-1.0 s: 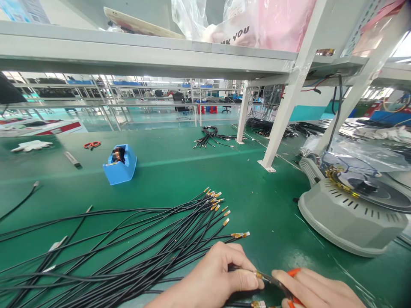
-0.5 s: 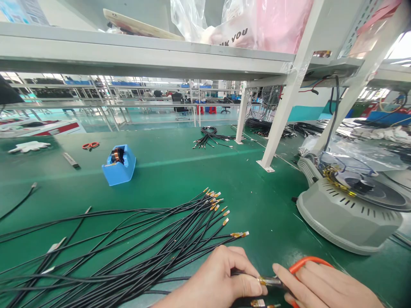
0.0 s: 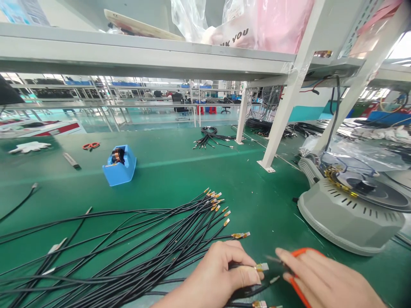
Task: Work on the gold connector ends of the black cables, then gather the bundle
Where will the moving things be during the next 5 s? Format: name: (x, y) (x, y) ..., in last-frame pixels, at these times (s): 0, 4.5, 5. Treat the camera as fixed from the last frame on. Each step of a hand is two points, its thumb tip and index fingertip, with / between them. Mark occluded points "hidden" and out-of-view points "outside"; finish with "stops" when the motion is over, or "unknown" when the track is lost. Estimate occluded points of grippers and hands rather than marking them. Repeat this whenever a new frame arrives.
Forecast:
orange-handled scissors: (292, 270) (275, 230) (275, 230)
black cable with metal connector: (258, 269) (239, 240) (242, 247)
small piece of amber tape: (259, 268) (241, 242) (249, 251)
left hand: (265, 278)/(267, 286) (245, 242)/(243, 251) (244, 265)/(239, 264)

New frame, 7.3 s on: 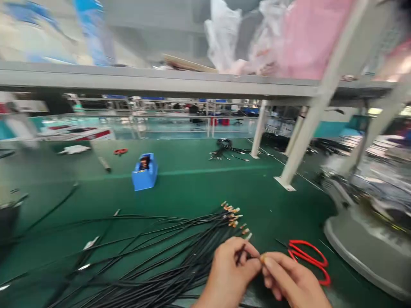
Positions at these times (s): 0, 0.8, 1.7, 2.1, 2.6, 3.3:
black cable with metal connector: (256, 258) (263, 259) (261, 246) (269, 254) (277, 268) (278, 277)
small piece of amber tape: (263, 259) hidden hidden (348, 261) (367, 298) hidden
left hand: (266, 265)/(262, 262) (271, 263)/(273, 278) (263, 250)/(273, 267) (269, 256)/(278, 272) (276, 269)/(283, 296) (276, 280)/(285, 296)

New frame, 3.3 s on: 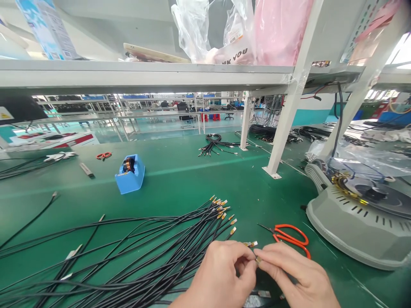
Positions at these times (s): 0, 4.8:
left hand: (252, 263)/(261, 277) (248, 271)/(250, 277)

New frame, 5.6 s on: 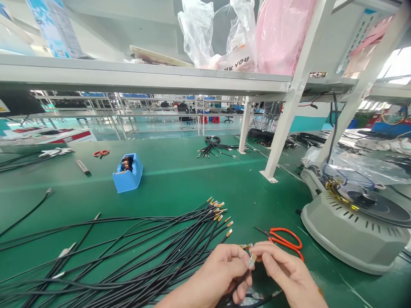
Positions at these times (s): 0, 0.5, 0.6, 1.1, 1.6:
black cable with metal connector: (250, 262) (249, 257) (246, 255) (246, 255) (265, 288)
small piece of amber tape: (321, 292) (318, 298) (320, 296) (296, 303) hidden
left hand: (257, 262)/(252, 267) (255, 254)/(256, 268) (252, 249)/(256, 262) (272, 282)/(269, 280) (277, 290)/(283, 305)
right hand: (259, 254)/(249, 254) (258, 253)/(259, 269) (261, 250)/(262, 268) (255, 251)/(257, 270) (254, 260)/(253, 270)

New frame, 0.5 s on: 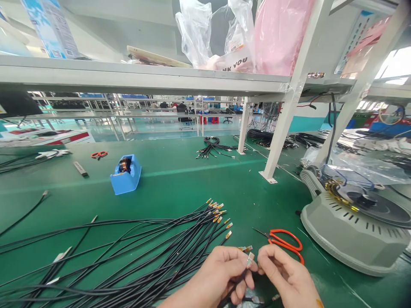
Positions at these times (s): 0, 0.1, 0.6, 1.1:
black cable with metal connector: (249, 261) (246, 258) (246, 259) (265, 292)
small piece of amber tape: (319, 303) (321, 300) outside hidden
left hand: (254, 258)/(256, 272) (252, 253)/(256, 266) (272, 287)/(269, 285) (277, 295)/outside

